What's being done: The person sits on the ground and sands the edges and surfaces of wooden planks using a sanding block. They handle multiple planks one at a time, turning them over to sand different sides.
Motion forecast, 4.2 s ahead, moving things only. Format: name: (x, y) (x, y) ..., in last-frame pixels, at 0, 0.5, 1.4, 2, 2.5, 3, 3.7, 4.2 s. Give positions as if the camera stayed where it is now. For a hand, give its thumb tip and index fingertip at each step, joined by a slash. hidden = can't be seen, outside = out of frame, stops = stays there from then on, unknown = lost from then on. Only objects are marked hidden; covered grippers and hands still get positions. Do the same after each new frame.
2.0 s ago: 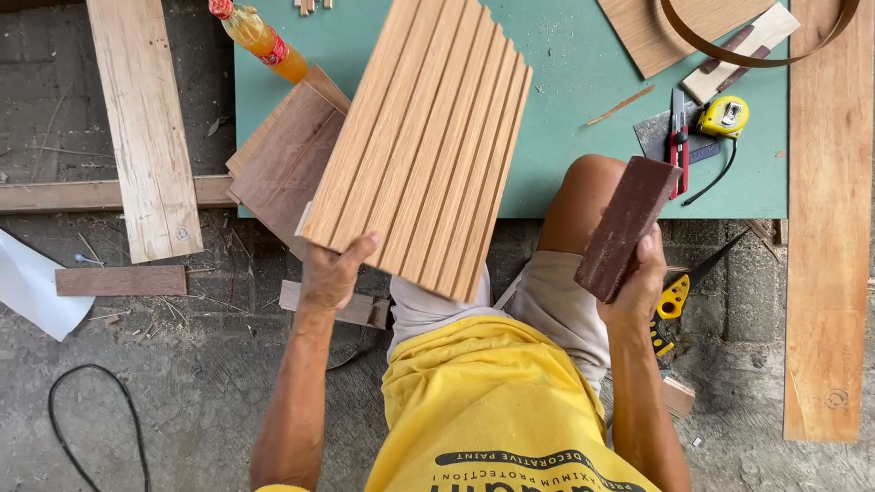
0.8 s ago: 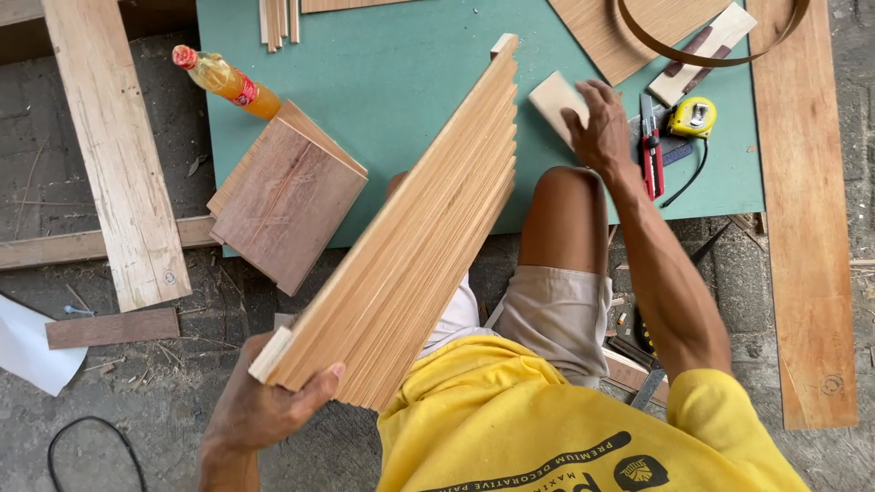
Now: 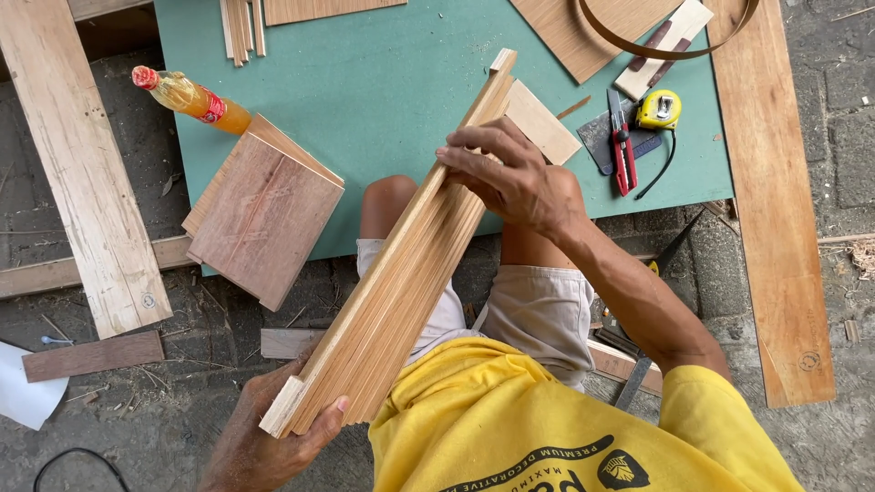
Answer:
slatted wooden panel with plywood back: (396, 257) (411, 265) (468, 299) (468, 271) (459, 251) (457, 222) (412, 194) (326, 212)
left hand: (343, 399)/(344, 357) (353, 412)/(347, 345) (405, 461)/(400, 375) (351, 387)/(398, 359) (357, 340)/(387, 326) (395, 341)/(410, 321) (418, 317)/(404, 294) (313, 289)/(363, 266)
right hand: (449, 172)/(440, 152) (484, 136)/(487, 126) (600, 118)/(582, 93) (731, 150)/(707, 108) (641, 215)/(662, 184) (564, 207)/(587, 187) (519, 107)/(540, 114) (509, 144)/(503, 160)

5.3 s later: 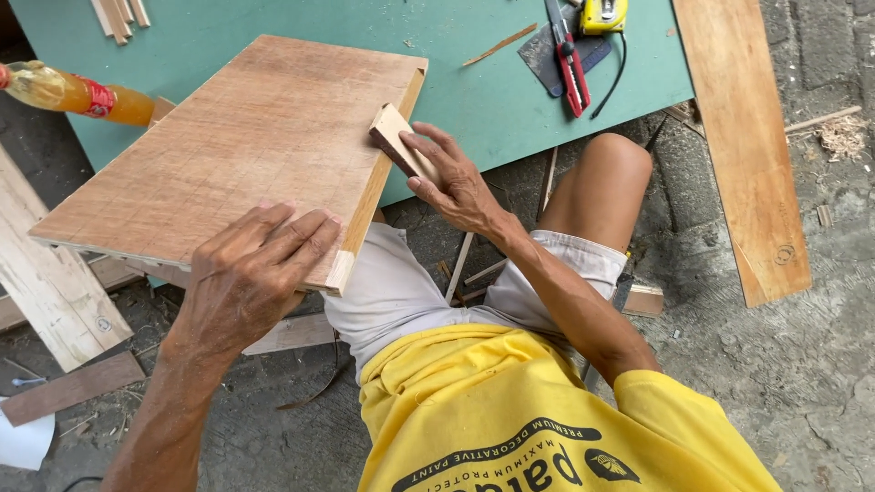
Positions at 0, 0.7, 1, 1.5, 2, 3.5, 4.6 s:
slatted wooden panel with plywood back: (253, 161) (271, 127) (341, 23) (320, 84) (324, 89) (292, 140) (292, 140)
thick wooden sanding block: (406, 148) (667, 29) (662, 51) (664, 59) stops
thin pale wood strip wrapped in sandpaper: outside outside outside outside outside (428, 124) (432, 211)
left hand: (276, 242)/(328, 228) (280, 210)/(286, 176) (318, 147)/(299, 110) (331, 211)/(363, 187) (349, 257)/(356, 199) (397, 132)/(405, 121) (375, 194)/(377, 176)
right hand: (412, 180)/(404, 136) (646, 44)/(676, 22) (639, 36)/(668, 8) outside outside (461, 140)/(481, 88) (437, 256)/(445, 210)

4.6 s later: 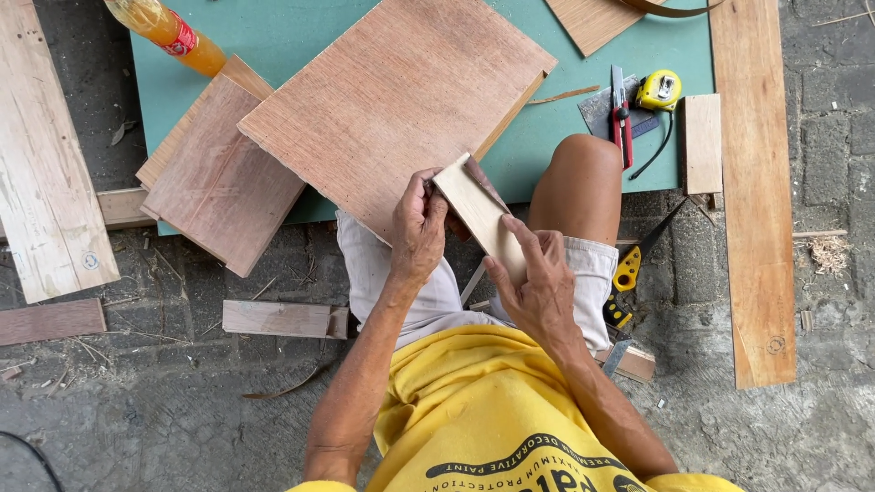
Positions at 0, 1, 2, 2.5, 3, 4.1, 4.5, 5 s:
thin pale wood strip wrapped in sandpaper: (483, 219) (473, 229) (465, 235) (475, 228) (474, 248) (477, 254) (469, 263) (498, 242)
left hand: (441, 187)/(446, 172) (457, 248)/(454, 207) (454, 224)/(448, 204) (460, 243)/(468, 222) (460, 246)/(460, 219) (472, 257)/(476, 242) (496, 283)/(481, 240) (427, 262)/(408, 183)
right hand: (489, 258)/(508, 217) (464, 277)/(483, 229) (467, 266)/(490, 218) (473, 248)/(481, 214) (464, 273)/(474, 223) (477, 291)/(472, 235) (470, 290)/(470, 257) (498, 236)/(499, 209)

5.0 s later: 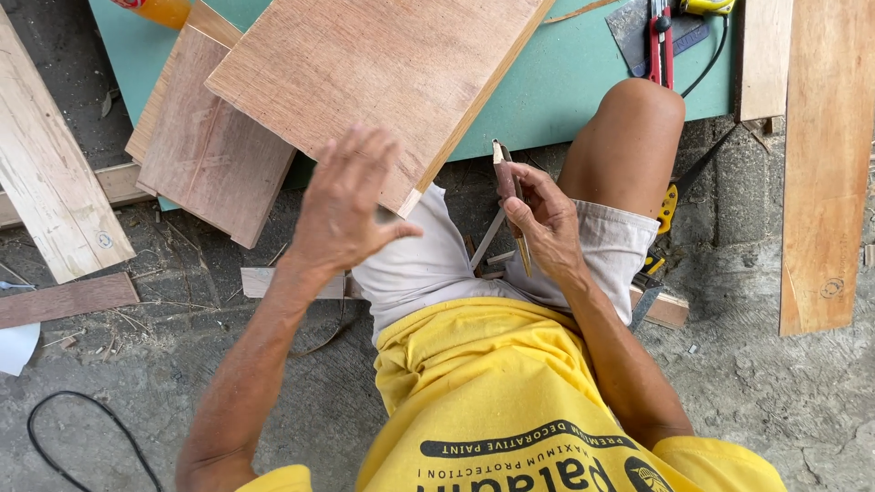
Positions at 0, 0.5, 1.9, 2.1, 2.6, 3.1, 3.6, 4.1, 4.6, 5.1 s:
slatted wooden panel with plywood back: (383, 66) (355, 22) hidden (433, 148) (433, 148) (397, 153) (390, 154) (398, 170) (410, 169) (416, 183)
thin pale wood strip wrapped in sandpaper: (510, 202) (569, 186) (539, 256) (523, 232) (431, 147) (360, 44) (365, 136) (358, 49) (394, 121) (401, 122)
left hand: (429, 233)/(401, 145) (365, 144)/(372, 136) unknown
right hand: (508, 198)/(509, 167) (577, 180)/(583, 143) (569, 240)/(553, 200) (542, 218)/(532, 174) (435, 172)/(421, 128) (366, 75)/(349, 29) (369, 168)/(352, 116) (334, 31)/outside (369, 100)/(371, 47) (377, 93)/(383, 43)

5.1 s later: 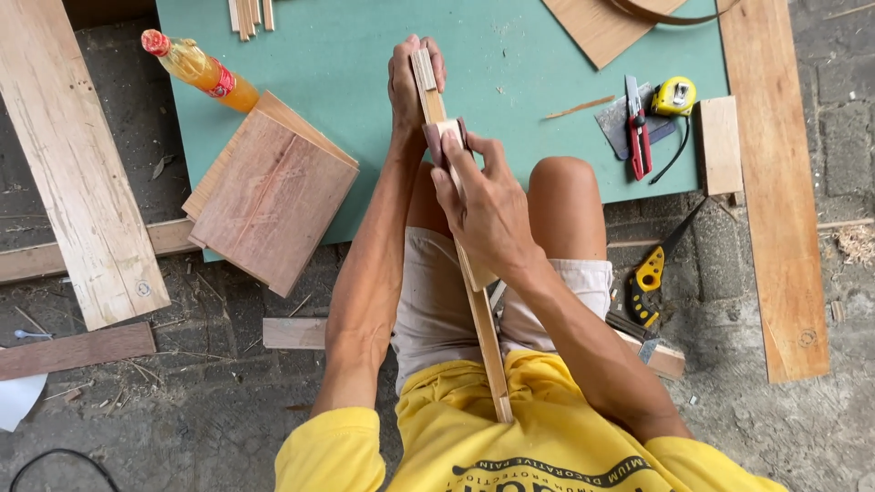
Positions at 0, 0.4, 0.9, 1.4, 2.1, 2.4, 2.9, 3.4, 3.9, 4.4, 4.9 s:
slatted wooden panel with plywood back: (462, 239) (464, 242) (457, 243) (456, 237) (445, 236) (448, 236) (448, 230) (449, 233) (456, 227) (463, 221) (464, 220)
thin pale wood strip wrapped in sandpaper: (457, 194) (451, 164) (438, 166) (452, 239) (468, 191) (465, 162) (467, 119) (475, 154) (477, 114) (490, 109) (488, 109)
left hand: (414, 38)/(438, 77) (413, 46)/(433, 84) (400, 46)/(426, 81) (400, 47)/(424, 85) (385, 46)/(410, 81) (392, 48)/(415, 82) (393, 40)/(416, 78) (387, 44)/(412, 81) (403, 42)/(422, 80) (419, 36)/(438, 76) (420, 36)/(438, 77)
right hand: (440, 173)/(447, 140) (429, 140)/(436, 115) (424, 166)/(424, 131) (440, 237)/(441, 203) (445, 202)/(431, 183) (444, 172)/(429, 148) (438, 141)/(422, 115) (453, 178)/(436, 164) (457, 139)/(438, 112) (465, 136)/(457, 107) (464, 136)/(450, 109)

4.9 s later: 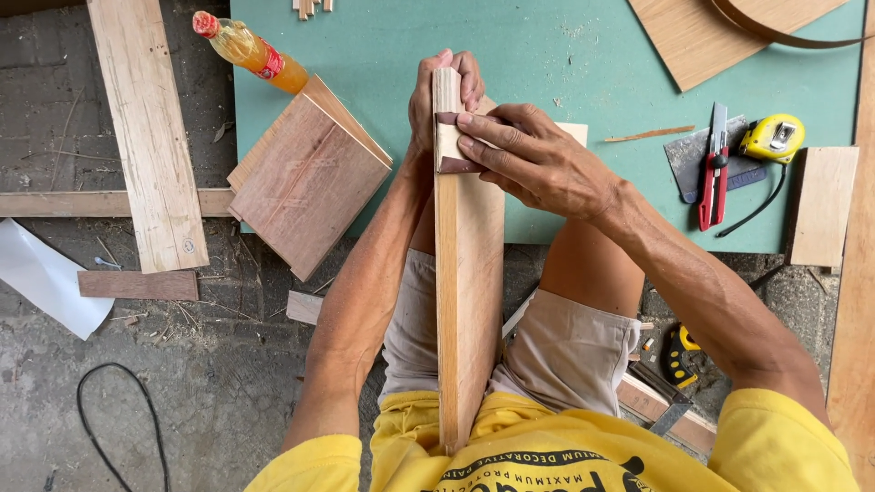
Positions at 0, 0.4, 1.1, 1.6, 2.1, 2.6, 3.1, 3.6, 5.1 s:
slatted wooden panel with plywood back: (466, 260) (466, 257) (465, 258) (464, 252) (454, 247) (460, 264) stops
thin pale wood strip wrapped in sandpaper: (509, 146) (519, 145) (507, 169) (531, 153) (476, 283) (474, 227) (463, 204) (474, 316) (491, 163)
left hand: (446, 52)/(464, 98) (451, 52)/(465, 96) (448, 51)/(463, 94) (451, 50)/(470, 94) (404, 47)/(437, 86) (427, 62)/(454, 102) (431, 62)/(454, 104) (431, 65)/(462, 109) (439, 53)/(464, 98)
right hand: (478, 171)/(462, 142) (492, 171)/(477, 141) (480, 195)/(462, 163) (502, 171)/(488, 149) (465, 297)/(424, 290) (458, 241)/(432, 221) (452, 209)/(424, 191) (464, 326)/(441, 313) (473, 175)/(454, 147)

